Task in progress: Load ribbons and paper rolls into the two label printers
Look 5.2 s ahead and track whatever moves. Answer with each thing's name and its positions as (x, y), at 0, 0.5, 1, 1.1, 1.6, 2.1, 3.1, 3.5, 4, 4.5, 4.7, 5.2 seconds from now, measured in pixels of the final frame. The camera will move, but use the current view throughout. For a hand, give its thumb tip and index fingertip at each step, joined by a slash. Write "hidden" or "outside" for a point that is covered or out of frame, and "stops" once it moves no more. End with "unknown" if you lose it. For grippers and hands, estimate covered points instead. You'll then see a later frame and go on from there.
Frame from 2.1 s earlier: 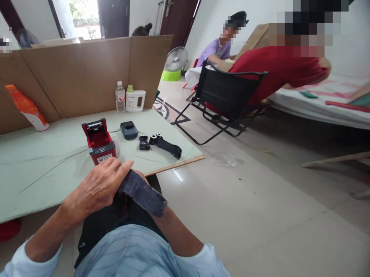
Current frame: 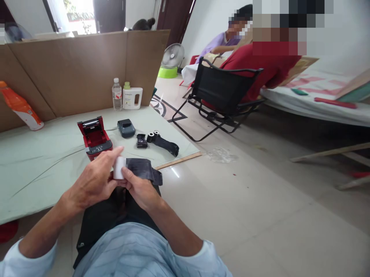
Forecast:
white roll with black ribbon strip: (125, 168) (122, 165) (120, 175) (119, 177) (115, 184) (118, 187) (119, 196) (124, 195) (121, 189) (121, 188) (120, 188) (121, 184)
left hand: (119, 176)/(125, 149) (123, 177)/(111, 148) (118, 186)/(115, 165) (116, 188)/(114, 168) (113, 199)/(104, 171) (114, 200)/(105, 178) (119, 203)/(113, 194) (116, 194)/(117, 188) (120, 193)/(114, 198) (121, 192)/(121, 191) (121, 190)/(125, 189) (121, 186)/(121, 181)
right hand: (124, 164)/(112, 165) (122, 161)/(107, 164) (119, 171)/(106, 171) (118, 174)/(105, 173) (122, 177)/(112, 177) (120, 183)/(119, 180) (122, 193)/(114, 193) (120, 192)/(116, 191) (123, 191)/(128, 200) (124, 190)/(131, 199) (124, 190)/(132, 198) (122, 184)/(123, 190)

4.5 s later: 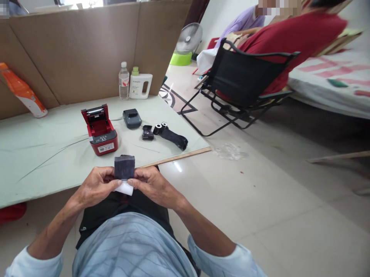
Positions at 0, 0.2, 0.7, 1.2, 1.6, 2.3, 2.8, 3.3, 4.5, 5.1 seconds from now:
white roll with black ribbon strip: (124, 178) (123, 178) (124, 175) (124, 171) (124, 172) (121, 171) (121, 166) (121, 167) (128, 176) (124, 172)
left hand: (124, 183)/(124, 182) (124, 181)/(128, 180) (124, 177)/(124, 172) (127, 184)/(120, 160) (120, 180)/(122, 159) (123, 183)/(117, 155) (124, 180)/(115, 154) (124, 180)/(115, 154) (119, 182)/(135, 166) (119, 184)/(115, 158)
right hand: (127, 181)/(134, 191) (127, 181)/(134, 190) (125, 175)/(126, 181) (125, 169)/(120, 173) (125, 169)/(126, 162) (126, 167)/(114, 169) (128, 162)/(114, 163) (126, 163)/(112, 165) (130, 172)/(117, 176) (125, 172)/(114, 171)

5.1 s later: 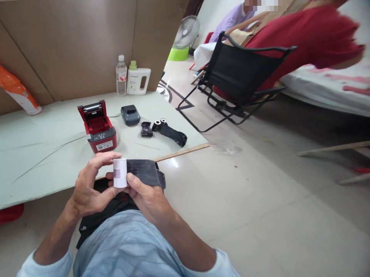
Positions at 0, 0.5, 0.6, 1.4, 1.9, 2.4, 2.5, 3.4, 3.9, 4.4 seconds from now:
white roll with black ribbon strip: (125, 172) (130, 186) (131, 190) (106, 176) (113, 174) (130, 176) (127, 175) (126, 169) stops
left hand: (119, 185)/(115, 157) (117, 192)/(126, 189) (117, 194)/(125, 197) (117, 195)/(117, 162) (126, 182)/(121, 168) (123, 180)/(127, 163) (121, 180)/(126, 162) (121, 176)/(126, 158) (123, 175)/(130, 160) (118, 174)/(128, 162)
right hand: (127, 173)/(114, 171) (125, 190)/(116, 175) (124, 196)/(115, 176) (134, 190)/(131, 176) (124, 187)/(127, 163) (129, 171)/(119, 173) (128, 173)/(117, 172) (126, 169)/(116, 175) (127, 168)/(118, 167) (125, 169)/(116, 170)

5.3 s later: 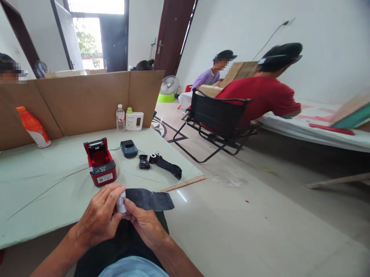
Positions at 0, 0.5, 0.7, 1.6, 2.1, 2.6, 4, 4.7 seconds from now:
white roll with black ribbon strip: (127, 201) (126, 194) (127, 191) (132, 200) (126, 170) hidden (105, 171) (101, 172)
left hand: (117, 206)/(127, 191) (118, 201)/(121, 180) (119, 197)/(128, 179) (122, 207)/(132, 196) (100, 175)/(99, 169) (101, 178)/(98, 165) (89, 153)/(89, 146) (89, 159)/(92, 157)
right hand: (125, 200)/(117, 201) (128, 192)/(115, 196) (126, 190)/(117, 193) (123, 199)/(120, 206) (121, 175)/(124, 174) unknown

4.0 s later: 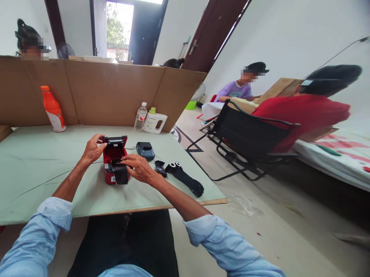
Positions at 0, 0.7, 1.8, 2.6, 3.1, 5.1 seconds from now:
white roll with black ribbon strip: (119, 167) (114, 167) (119, 164) (119, 165) (118, 155) (125, 156)
left hand: (105, 144)/(106, 137) (105, 151)/(108, 150) (101, 158)/(107, 157) (104, 173)/(116, 163) (113, 152)/(117, 155) (124, 169)/(130, 171)
right hand: (126, 165)/(119, 164) (120, 168)/(115, 159) (126, 173)/(122, 171) (128, 162)/(119, 161) (129, 158)/(121, 158) (131, 156)/(122, 154)

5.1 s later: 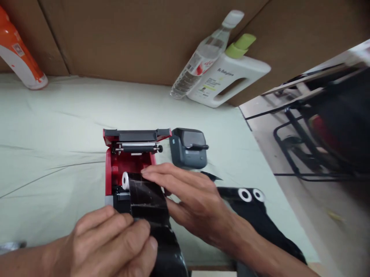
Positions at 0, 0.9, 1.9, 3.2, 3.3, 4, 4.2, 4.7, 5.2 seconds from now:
white roll with black ribbon strip: (142, 189) (132, 187) (132, 172) (132, 206) (131, 207) (122, 189) (122, 189) (122, 186) (108, 186)
red and black label printer: (134, 173) (134, 173) (134, 173) (125, 173) (124, 172) (121, 178) (120, 175) (120, 173) (108, 171)
left hand: (140, 264)/(155, 252) (128, 238)/(148, 228) (125, 169)/(135, 170) (107, 146)/(105, 114) (108, 146)/(106, 117) (109, 213)/(106, 180) (107, 207)/(104, 178) (108, 207)/(100, 171) (107, 229)/(87, 158)
right hand: (158, 186)/(137, 181) (150, 180)/(135, 184) (185, 166)/(161, 163) (144, 234)/(127, 227) (144, 235)/(128, 227) (129, 207)/(144, 176) (128, 203)/(138, 174) (127, 207)/(147, 169) (116, 196)/(130, 164)

